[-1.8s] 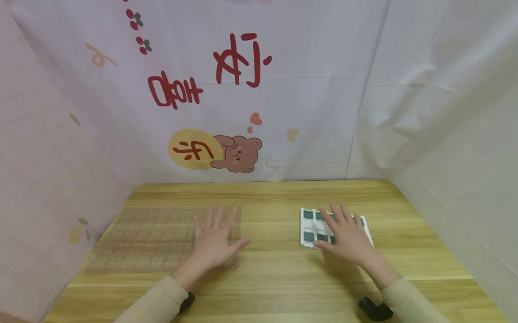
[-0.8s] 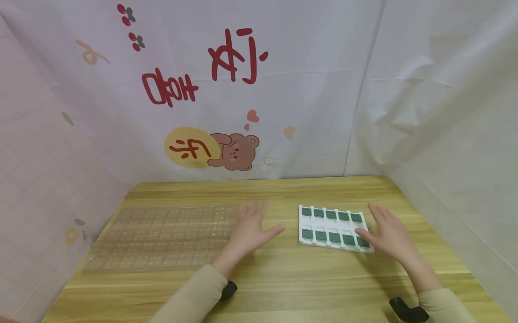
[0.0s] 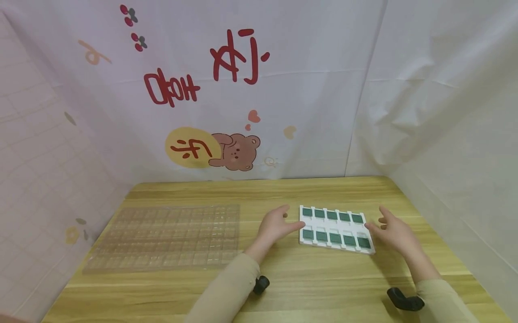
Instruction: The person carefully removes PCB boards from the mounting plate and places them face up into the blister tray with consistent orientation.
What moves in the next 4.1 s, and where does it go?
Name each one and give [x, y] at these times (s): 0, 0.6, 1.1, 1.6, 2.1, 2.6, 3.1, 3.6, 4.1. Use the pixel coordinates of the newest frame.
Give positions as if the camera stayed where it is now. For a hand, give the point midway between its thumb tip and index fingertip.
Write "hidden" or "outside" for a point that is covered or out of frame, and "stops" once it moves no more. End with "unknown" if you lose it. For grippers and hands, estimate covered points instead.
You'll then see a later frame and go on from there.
white PCB mounting plate: [335, 229] [335, 229] [335, 229] [335, 229] [331, 229] [326, 230] [318, 229] [306, 228] [297, 228]
small green square PCB: [308, 212] [307, 212] [307, 212] [308, 212] [303, 213] [299, 214] [291, 213] [280, 213] [270, 214]
small green square PCB: [308, 234] [308, 235] [308, 235] [308, 235] [304, 236] [299, 236] [291, 236] [281, 236] [271, 238]
left hand: [297, 216] [303, 217] [303, 218] [304, 221] [297, 222] [290, 223] [283, 223] [274, 223] [263, 225]
right hand: [377, 215] [372, 220] [369, 221] [369, 224] [365, 226] [360, 226] [351, 224] [339, 223] [329, 223]

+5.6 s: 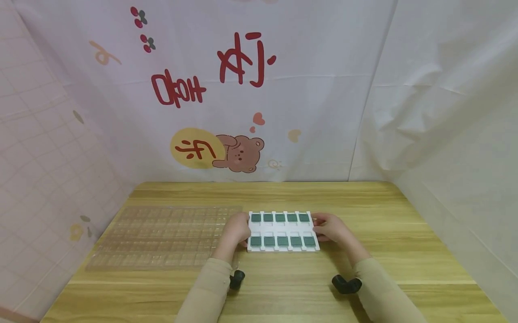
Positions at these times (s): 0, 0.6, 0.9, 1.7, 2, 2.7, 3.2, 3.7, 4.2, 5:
left hand: [247, 227] [246, 225] [249, 222] [253, 212] [254, 211] [254, 211] [256, 212] [258, 216] [256, 219] [256, 220]
right hand: [313, 225] [312, 223] [311, 219] [306, 217] [305, 218] [306, 221] stops

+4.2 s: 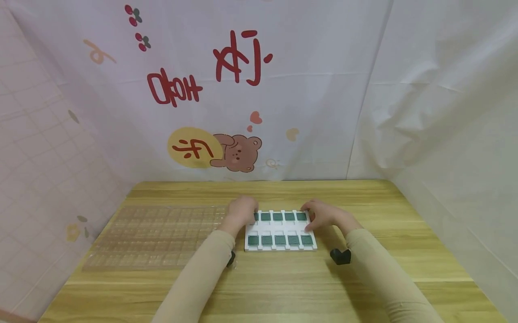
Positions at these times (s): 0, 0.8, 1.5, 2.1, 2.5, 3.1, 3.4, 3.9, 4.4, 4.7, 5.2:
small green square PCB: [255, 216] [255, 217] [255, 216] [255, 215] [255, 214] [253, 209] [247, 206] [234, 204] [218, 204] [212, 205] [210, 208]
left hand: [253, 219] [253, 220] [254, 219] [255, 219] [257, 218] [255, 213] [250, 209] [236, 207] [218, 206] [212, 207] [209, 211]

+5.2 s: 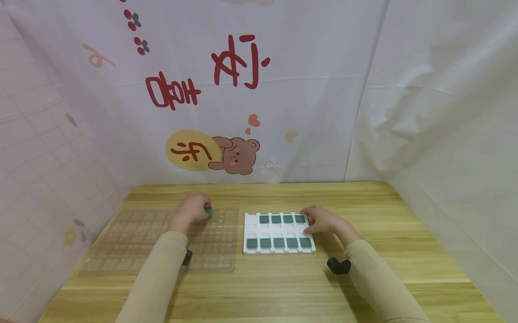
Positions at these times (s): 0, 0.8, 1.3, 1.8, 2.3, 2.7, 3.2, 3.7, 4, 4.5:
left hand: [207, 214] [207, 216] [207, 216] [209, 209] [217, 208] [230, 209] [244, 218] [252, 234] [254, 239] [253, 244]

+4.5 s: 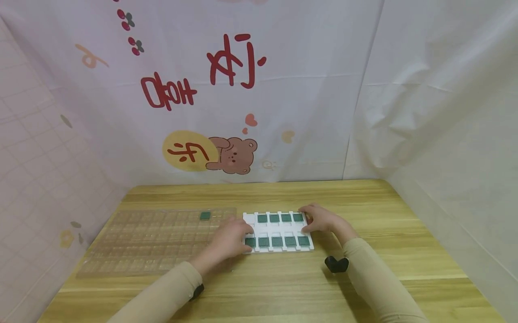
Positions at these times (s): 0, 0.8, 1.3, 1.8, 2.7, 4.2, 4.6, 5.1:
small green square PCB: [250, 242] [250, 243] [251, 242] [251, 242] [249, 232] [222, 205] stops
left hand: [252, 244] [251, 247] [252, 247] [252, 246] [251, 236] [225, 208] [223, 206] [221, 209]

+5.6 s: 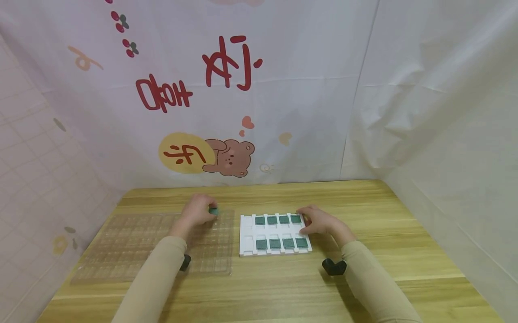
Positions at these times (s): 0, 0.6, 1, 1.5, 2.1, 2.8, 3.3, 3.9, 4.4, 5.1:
left hand: [215, 214] [215, 218] [215, 219] [215, 218] [221, 212] [238, 205] [251, 204] [262, 211] [264, 219] [262, 223]

